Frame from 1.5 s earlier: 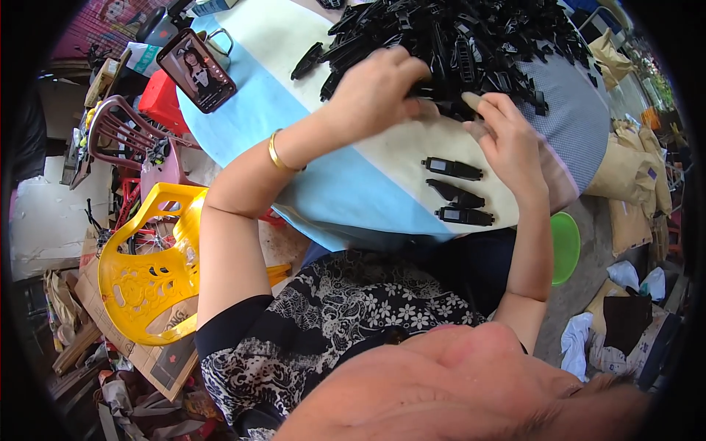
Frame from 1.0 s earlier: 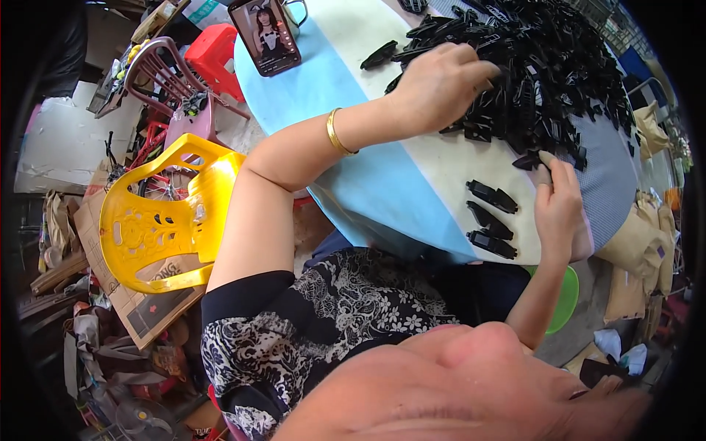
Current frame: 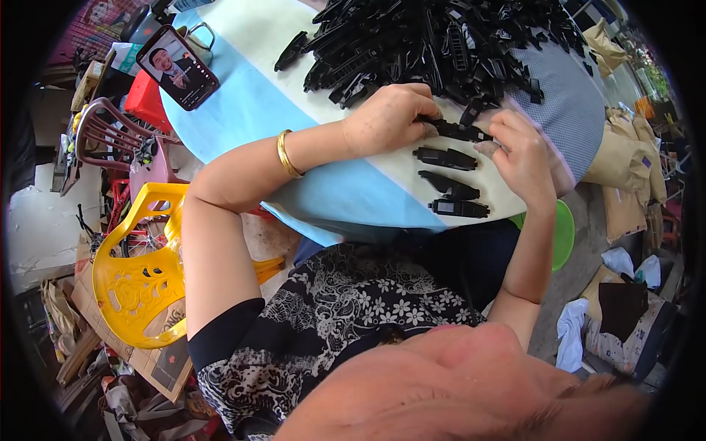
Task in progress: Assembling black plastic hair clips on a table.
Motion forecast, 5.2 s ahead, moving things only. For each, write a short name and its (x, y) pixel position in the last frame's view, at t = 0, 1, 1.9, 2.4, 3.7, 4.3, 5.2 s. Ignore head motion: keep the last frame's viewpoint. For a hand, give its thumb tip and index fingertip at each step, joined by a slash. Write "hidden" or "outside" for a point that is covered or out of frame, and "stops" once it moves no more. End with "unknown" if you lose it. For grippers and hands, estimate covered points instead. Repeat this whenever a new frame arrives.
black plastic hair clip: (452, 130) (440, 171) stops
black plastic hair clip: hidden hidden (449, 136) (450, 139) (440, 156) stops
left hand: (425, 128)/(432, 116) (362, 102)/(367, 74) (423, 132)/(434, 118) (428, 145)/(433, 129) (405, 83)/(418, 72) (435, 124)/(446, 109) (426, 127)/(425, 115)
right hand: (484, 144)/(492, 135) (485, 124)/(475, 102) (503, 141)/(510, 138) (485, 148)/(487, 136) (478, 120)/(479, 104) (478, 145)/(473, 126) (484, 130)/(472, 115)

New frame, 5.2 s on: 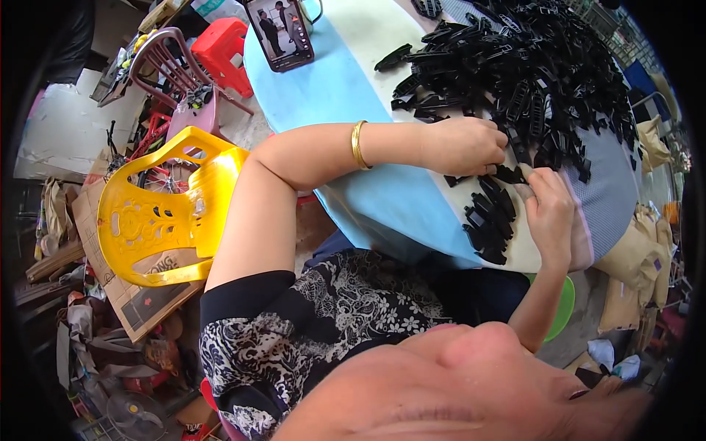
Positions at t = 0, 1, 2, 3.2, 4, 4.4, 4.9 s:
black plastic hair clip: (504, 173) (489, 187) hidden hidden hidden hidden hidden
black plastic hair clip: hidden hidden (508, 184) (506, 177) (508, 179) (505, 179) (498, 200)
left hand: (486, 173)/(489, 163) (461, 177)/(467, 165) (486, 182)/(495, 173) (486, 172)/(493, 162) (485, 173)/(491, 162) (481, 180)/(494, 163) (448, 131)/(449, 75)
right hand: (533, 193)/(528, 176) (512, 203)/(519, 195) (536, 187)/(538, 163) (518, 197)/(522, 185) (526, 200)/(534, 196) (511, 193)/(517, 185) (501, 189)/(513, 181)

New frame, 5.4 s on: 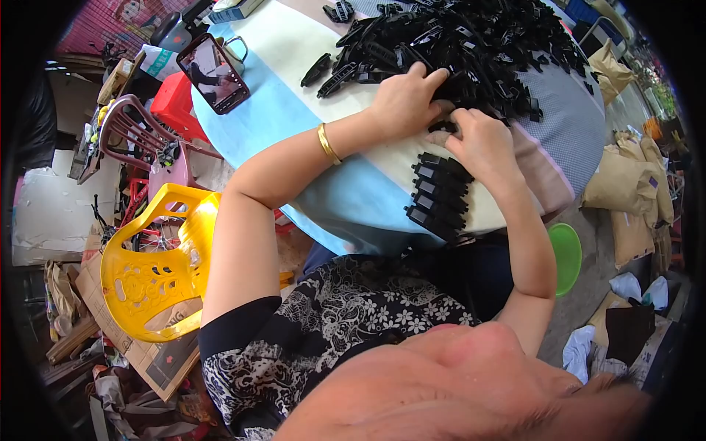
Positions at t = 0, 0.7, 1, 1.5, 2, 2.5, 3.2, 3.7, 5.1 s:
black plastic hair clip: hidden (457, 142) (448, 140) (455, 144) (455, 147) (450, 145) (449, 161) stops
left hand: (441, 108)/(440, 73) (449, 156)/(454, 132) (442, 153)/(454, 130) (435, 148)/(443, 132) (437, 146)/(445, 135) (446, 155)/(449, 141) (408, 84)/(419, 72) (444, 131)/(441, 130) (417, 93)/(436, 80)
right hand: (440, 136)/(456, 126) (491, 154)/(484, 137) (495, 132)/(490, 125) (478, 157)/(482, 145) (491, 157)/(495, 151) (475, 155)/(475, 146) (461, 133)/(458, 124) (488, 154)/(485, 138) (503, 137)/(498, 119)

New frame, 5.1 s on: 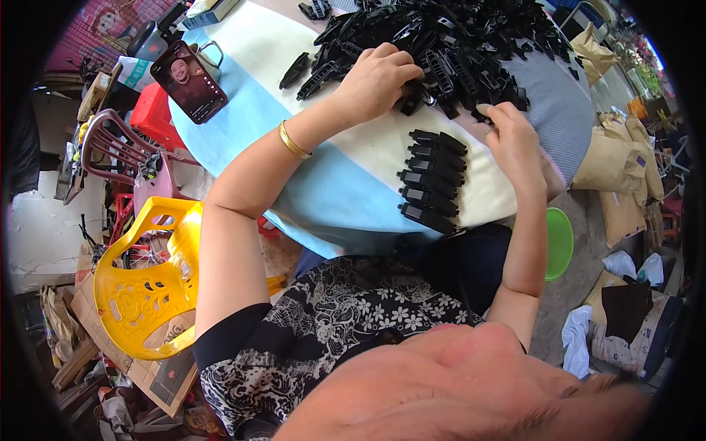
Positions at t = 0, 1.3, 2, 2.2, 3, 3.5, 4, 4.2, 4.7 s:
black plastic hair clip: hidden hidden (375, 84) (376, 83) (438, 119) (454, 133) (450, 139) (442, 146) (441, 168)
left hand: (401, 88)/(420, 74) (435, 132)/(437, 120) (372, 99)/(371, 78) (367, 97)/(367, 81) (422, 145)/(442, 133) (431, 137)/(443, 125) (431, 140)/(433, 129) (420, 150)/(429, 129) (353, 101)/(331, 68)
right hand: (491, 128)/(484, 110) (497, 146)/(489, 132) (450, 118)/(457, 107) (460, 114)/(451, 96) (483, 155)/(481, 140) (467, 149)/(468, 135) (472, 149)/(470, 139) (454, 158)/(466, 147) (396, 109)/(392, 88)

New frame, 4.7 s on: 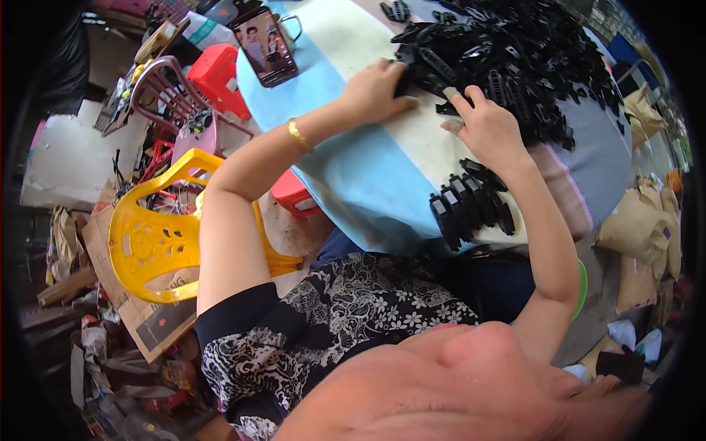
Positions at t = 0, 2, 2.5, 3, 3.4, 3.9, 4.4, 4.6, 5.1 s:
black plastic hair clip: hidden (476, 148) (482, 146) (466, 149) (457, 164) stops
left hand: (411, 105)/(396, 69) (459, 154)/(463, 142) (456, 148)/(462, 143) (464, 160)/(465, 148) (472, 117)/(482, 105) (457, 141)/(466, 133) (466, 148)/(473, 134) (466, 148)/(469, 135) (471, 157)/(471, 141)
right hand: (450, 121)/(450, 100) (505, 170)/(509, 157) (515, 172)/(511, 162) (492, 164)/(494, 155) (507, 154)/(502, 141) (513, 158)/(511, 148) (500, 159)/(506, 148) (515, 163)/(513, 149) (501, 160)/(504, 151)

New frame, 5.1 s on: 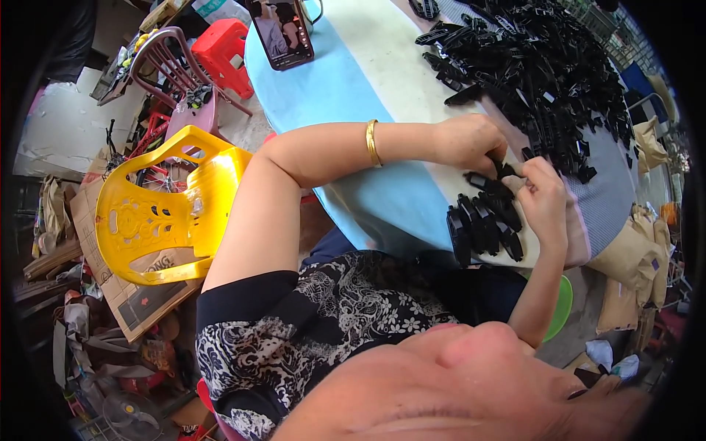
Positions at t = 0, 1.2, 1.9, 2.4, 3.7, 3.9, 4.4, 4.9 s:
black plastic hair clip: hidden (500, 156) (517, 172) (518, 176) (507, 180) stops
black plastic hair clip: hidden (518, 144) hidden hidden (514, 149) (511, 152) (511, 163) (515, 166)
left hand: (488, 172)/(491, 156) (493, 138)/(503, 133) (501, 159)/(507, 155) (496, 167)/(503, 162) (495, 151)/(509, 138) (497, 153)/(504, 141) (496, 163)/(503, 151) (501, 168)/(502, 154)
right hand: (518, 180)/(522, 172) (523, 196)/(521, 180) (536, 195)/(539, 178) (537, 194)/(535, 180) (557, 198)/(555, 175) (561, 200)/(558, 178) (531, 187)/(534, 169) (529, 178)/(528, 168)

